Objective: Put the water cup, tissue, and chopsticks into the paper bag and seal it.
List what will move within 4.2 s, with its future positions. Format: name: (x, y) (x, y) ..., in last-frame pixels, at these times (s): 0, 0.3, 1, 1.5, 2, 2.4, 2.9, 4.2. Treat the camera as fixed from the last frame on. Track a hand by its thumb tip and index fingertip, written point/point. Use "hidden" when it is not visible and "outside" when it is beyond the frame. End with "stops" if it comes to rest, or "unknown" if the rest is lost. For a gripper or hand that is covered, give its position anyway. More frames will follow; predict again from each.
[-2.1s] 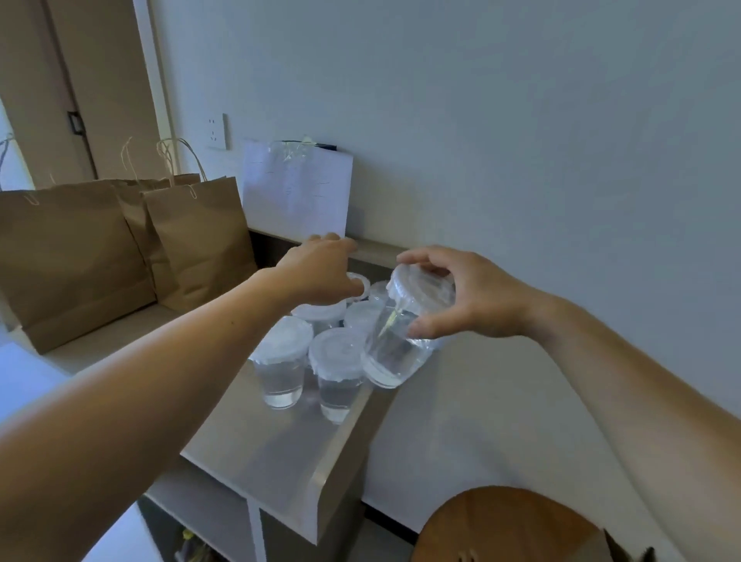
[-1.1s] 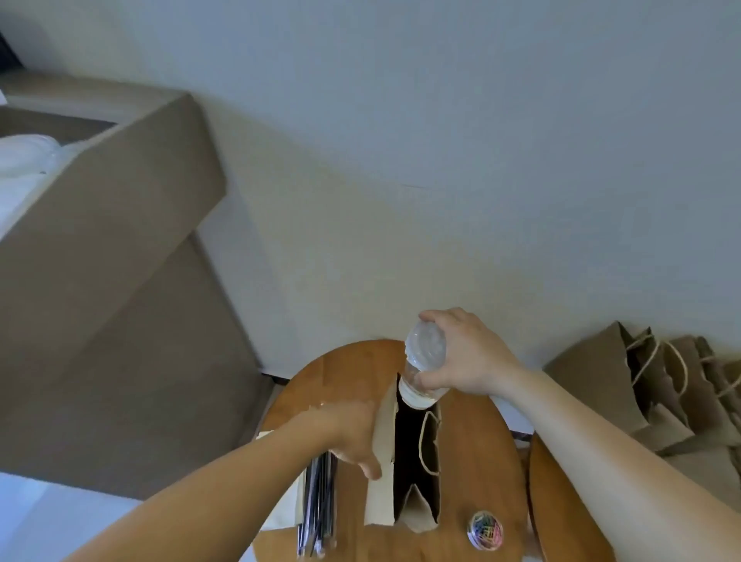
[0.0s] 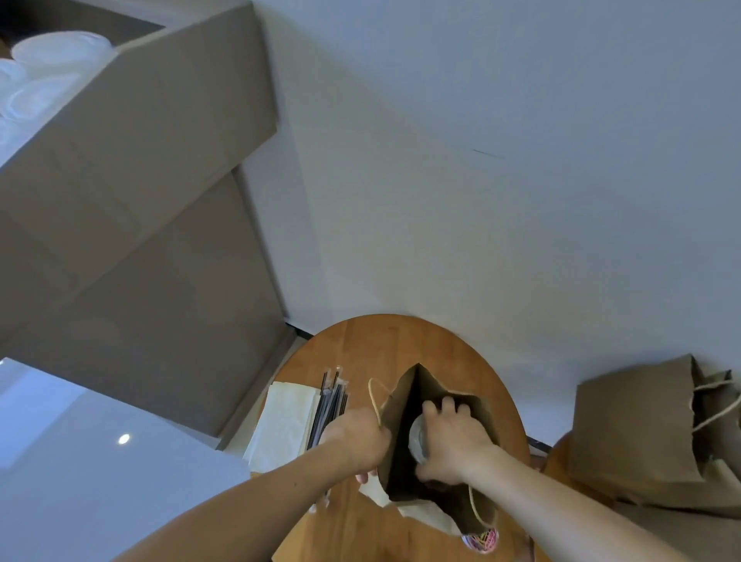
clear lidded water cup: (420, 440) (398, 433) (398, 442) (399, 452) hidden hidden hidden hidden
brown paper bag: (438, 452) (430, 439) (434, 442) (413, 448) stops
white tissue: (284, 426) (284, 426) (284, 426) (284, 426) (284, 426) (284, 426) (275, 427) (284, 395)
left hand: (382, 426)/(377, 454) (379, 422)/(370, 443) (385, 431)/(365, 443) (291, 390)/(290, 392) (252, 410)/(257, 407) (246, 420)/(253, 415) (276, 416)/(276, 426) (276, 387)/(282, 387)
right hand: (415, 469)/(422, 404) (393, 454)/(407, 408) (393, 451)/(397, 406) (336, 346)/(331, 360) (290, 437)/(295, 443) (291, 445)/(309, 438) (278, 452)/(281, 441) (308, 417)/(310, 418)

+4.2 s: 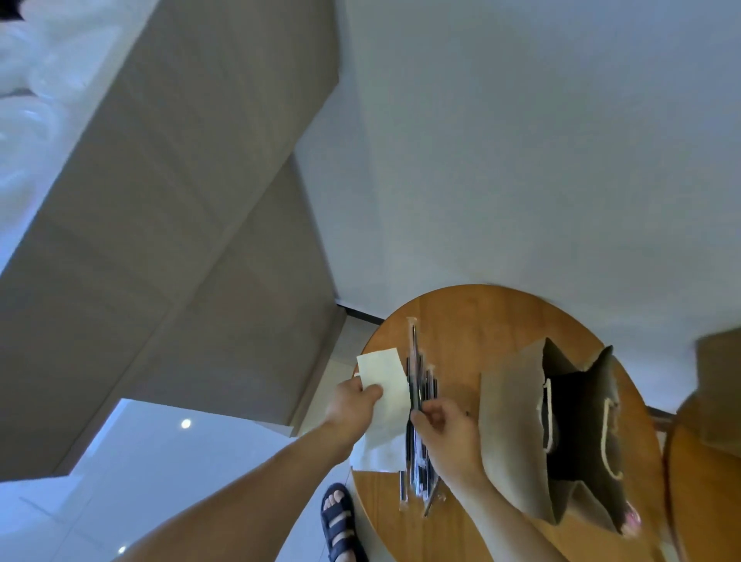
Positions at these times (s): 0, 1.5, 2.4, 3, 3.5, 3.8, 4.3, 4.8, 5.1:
brown paper bag: (553, 435) (550, 461) (568, 439) (554, 442) (550, 441) (576, 450) (602, 458) (606, 447) (621, 451)
white tissue: (384, 394) (566, 354) (541, 433) (569, 437) hidden hidden hidden hidden hidden
wrapped black chopsticks: (415, 382) (566, 350) (532, 404) (554, 447) hidden hidden hidden hidden hidden
left hand: (375, 387)/(379, 385) (542, 426)/(528, 437) (532, 428)/(521, 441) (584, 480)/(567, 446) (567, 437)/(569, 459) (586, 421)/(583, 447) (594, 427)/(598, 445) (599, 424)/(591, 432) (595, 428)/(623, 458)
right hand: (414, 415)/(418, 416) (563, 376)/(565, 362) (538, 409)/(537, 407) (636, 425)/(601, 432) (610, 441)/(584, 418) (646, 418)/(630, 399) (706, 448)/(700, 438) (615, 516)/(617, 521) (611, 515)/(608, 516)

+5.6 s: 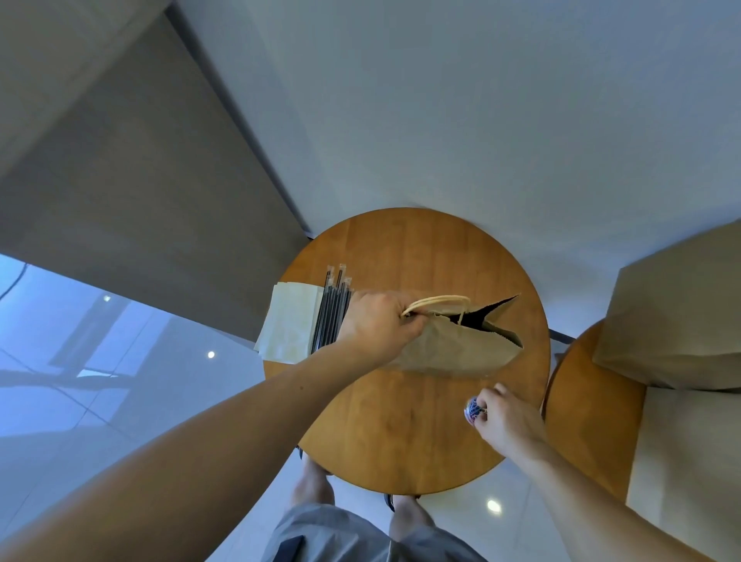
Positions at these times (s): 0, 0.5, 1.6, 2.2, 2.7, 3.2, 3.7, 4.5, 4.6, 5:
brown paper bag: (455, 340) (456, 337) (429, 343) stops
left hand: (418, 312)/(411, 328) (421, 308)/(420, 324) (423, 298)/(421, 304) (420, 291)/(409, 304) (419, 294)/(408, 307) (425, 289)/(428, 299) (418, 295)/(415, 300) (418, 295)/(414, 305) (419, 296)/(415, 306) (409, 312)/(403, 276)
right hand: (477, 414)/(480, 406) (482, 407)/(487, 413) (433, 300)/(420, 291) (441, 292)/(442, 291) (430, 283)/(431, 280) (437, 289)/(431, 290) (428, 289)/(426, 289) (426, 297)/(434, 298) (429, 295)/(432, 297) (451, 301)/(464, 278)

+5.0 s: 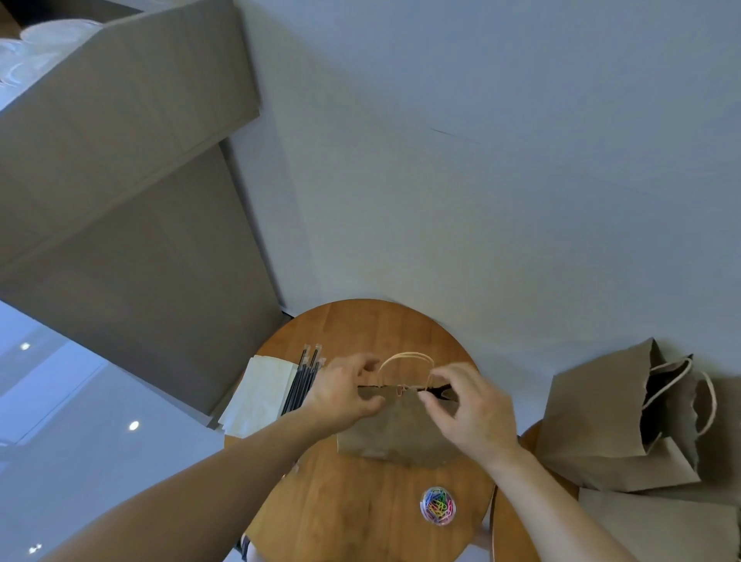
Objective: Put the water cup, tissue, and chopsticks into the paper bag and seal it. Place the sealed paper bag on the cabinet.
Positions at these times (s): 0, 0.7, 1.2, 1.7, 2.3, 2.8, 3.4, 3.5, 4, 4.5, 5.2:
brown paper bag: (396, 425) (393, 412) (174, 402) hidden outside outside outside outside outside outside hidden
red paper clip: (401, 392) (391, 364) (213, 299) outside outside outside outside outside hidden hidden hidden
left hand: (383, 398)/(380, 365) (336, 378)/(330, 396) (128, 342)/(142, 339) outside unknown
right hand: (421, 392)/(431, 373) (449, 382)/(454, 390) (307, 306)/(311, 312) outside outside outside outside outside outside outside (298, 269)/(370, 239)

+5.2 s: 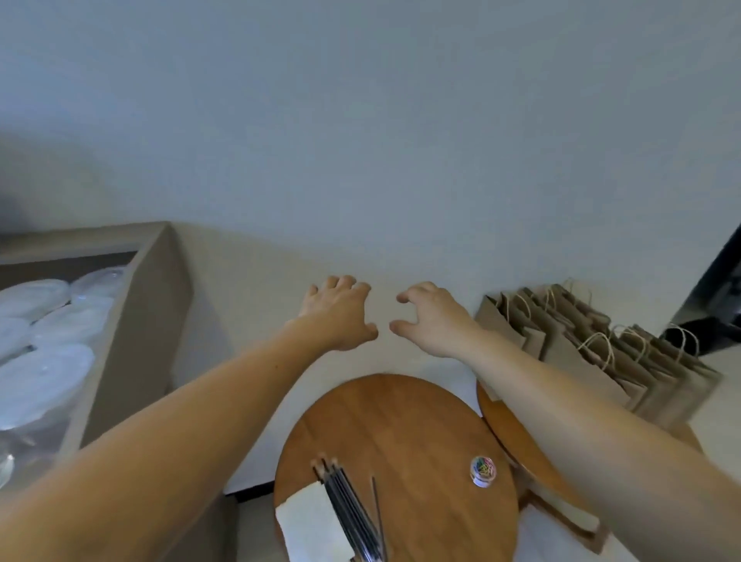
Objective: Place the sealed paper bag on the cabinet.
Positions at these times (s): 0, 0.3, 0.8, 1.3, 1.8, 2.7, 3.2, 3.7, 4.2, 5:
brown paper bag: (585, 371) (585, 371) (585, 371) (587, 374) (558, 371) (412, 440) (426, 428) (426, 423) (419, 425) (419, 425)
left hand: (378, 325)/(365, 283) (457, 335)/(449, 302) (564, 354)/(546, 334) (556, 376)/(540, 360) (513, 369)/(495, 348) (406, 452)/(386, 442) (426, 436)/(404, 440) (388, 441)/(387, 456) (395, 436)/(364, 404) (39, 345)/outside
right hand: (387, 319)/(398, 292) (479, 338)/(490, 321) (598, 370)/(605, 367) (605, 376)/(608, 381) (560, 355)/(570, 359) (415, 441)/(434, 445) (436, 433)/(438, 431) (450, 422)/(453, 420) (433, 395)/(419, 372) (115, 337)/(100, 302)

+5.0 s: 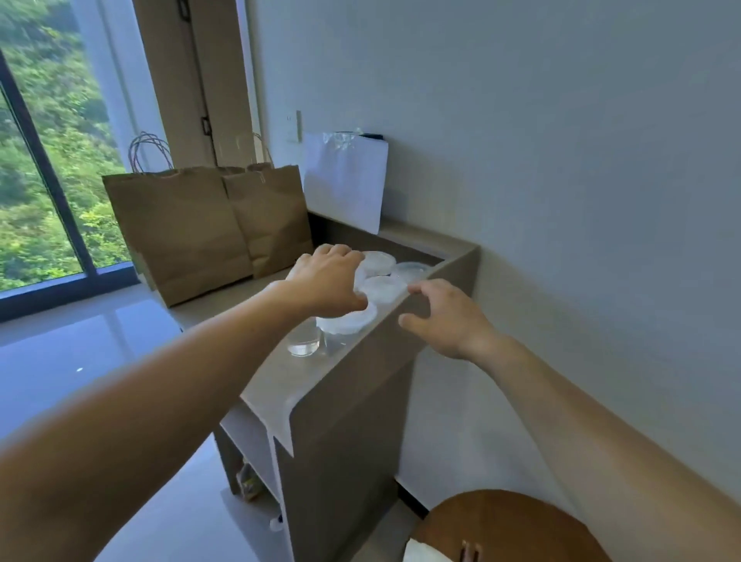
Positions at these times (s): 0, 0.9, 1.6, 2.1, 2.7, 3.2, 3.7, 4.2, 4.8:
clear lidded water cup: (344, 327) (339, 303) (580, 366) (699, 548) outside outside outside outside outside
left hand: (365, 295)/(363, 251) (317, 267)/(318, 228) (513, 344)/(516, 296) outside outside outside outside outside outside
right hand: (398, 316)/(407, 288) (330, 319)/(338, 259) (569, 375)/(577, 298) (686, 560)/(685, 472) outside/(670, 558) outside outside outside outside

